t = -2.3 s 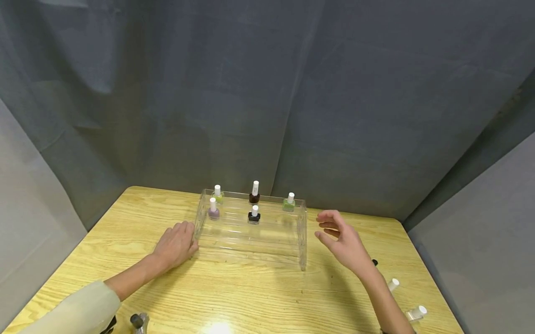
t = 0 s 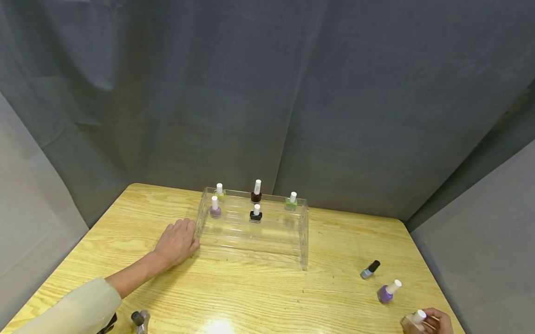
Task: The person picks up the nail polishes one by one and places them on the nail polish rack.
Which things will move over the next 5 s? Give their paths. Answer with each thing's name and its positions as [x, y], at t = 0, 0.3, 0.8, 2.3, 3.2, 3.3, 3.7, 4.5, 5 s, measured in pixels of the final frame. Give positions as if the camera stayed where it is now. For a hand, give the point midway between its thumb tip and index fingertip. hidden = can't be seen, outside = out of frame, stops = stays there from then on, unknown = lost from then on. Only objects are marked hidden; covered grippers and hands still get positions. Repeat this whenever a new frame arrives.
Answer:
clear nail polish with white cap: [414, 320] [412, 303] [368, 261] [291, 214] [291, 218] stops
right hand: [417, 311] [413, 297] [371, 256] [298, 213] [297, 217] [298, 216] [301, 214] [351, 230] [387, 259]

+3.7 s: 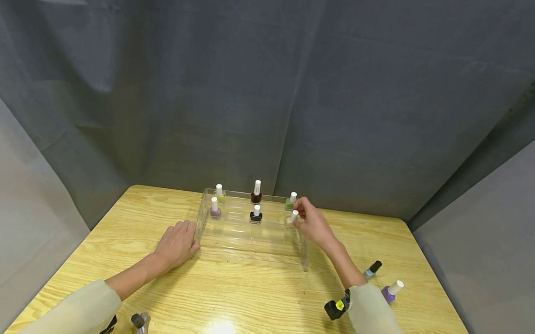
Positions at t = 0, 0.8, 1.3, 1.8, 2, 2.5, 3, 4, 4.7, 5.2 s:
deep purple nail polish with white cap: [391, 292] [391, 292] [391, 292] [391, 291] [391, 290] [392, 291] [391, 282] [322, 238] [262, 229] [225, 225]
right hand: [301, 214] [352, 231] [389, 260] [392, 278] [392, 280] [393, 286] [396, 276] [327, 233] [267, 224] [233, 220]

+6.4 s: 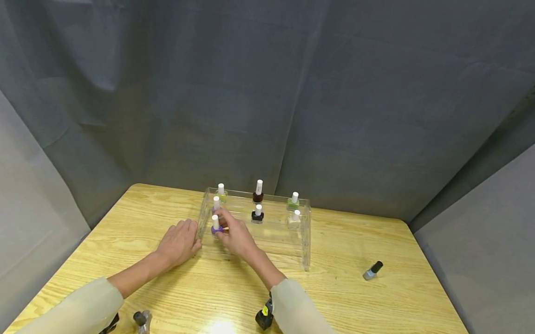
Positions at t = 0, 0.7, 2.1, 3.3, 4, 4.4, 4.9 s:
light blue nail polish with black cap: [373, 270] [373, 270] [373, 270] [374, 274] [360, 256] [327, 241] [285, 233]
right hand: [224, 223] [237, 226] [376, 250] [379, 266] [363, 251] [332, 237] [291, 231]

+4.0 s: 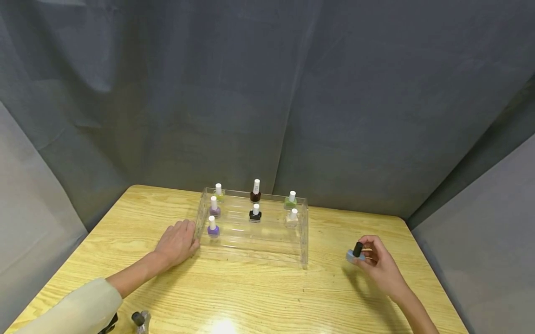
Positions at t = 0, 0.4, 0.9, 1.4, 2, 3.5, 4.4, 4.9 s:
light blue nail polish with black cap: [356, 253] [324, 239] [282, 231] [260, 227] [254, 229] stops
left hand: [204, 237] [204, 237] [204, 237] [204, 237] [204, 237] [204, 237] [203, 237] [179, 247]
right hand: [360, 248] [329, 235] [289, 229] [268, 225] [262, 226] [312, 238] [312, 254] [313, 254]

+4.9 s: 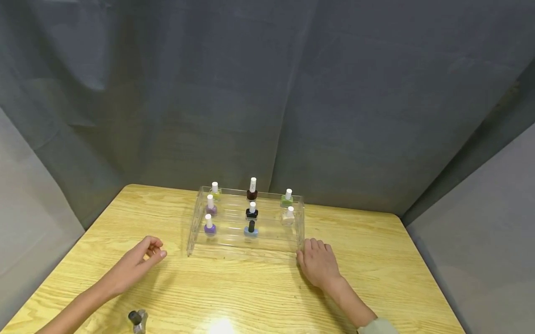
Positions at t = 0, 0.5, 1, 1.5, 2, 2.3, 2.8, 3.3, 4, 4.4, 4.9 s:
silver-grey nail polish with black cap: [138, 320] [138, 320] [138, 318] [140, 315] [152, 294] [170, 276] [213, 254] [243, 246] [281, 231] [286, 229] [287, 231]
left hand: [176, 246] [161, 292] [163, 306] [159, 309] [168, 289] [185, 271] [226, 251] [255, 243] [291, 230] [297, 227] [298, 230]

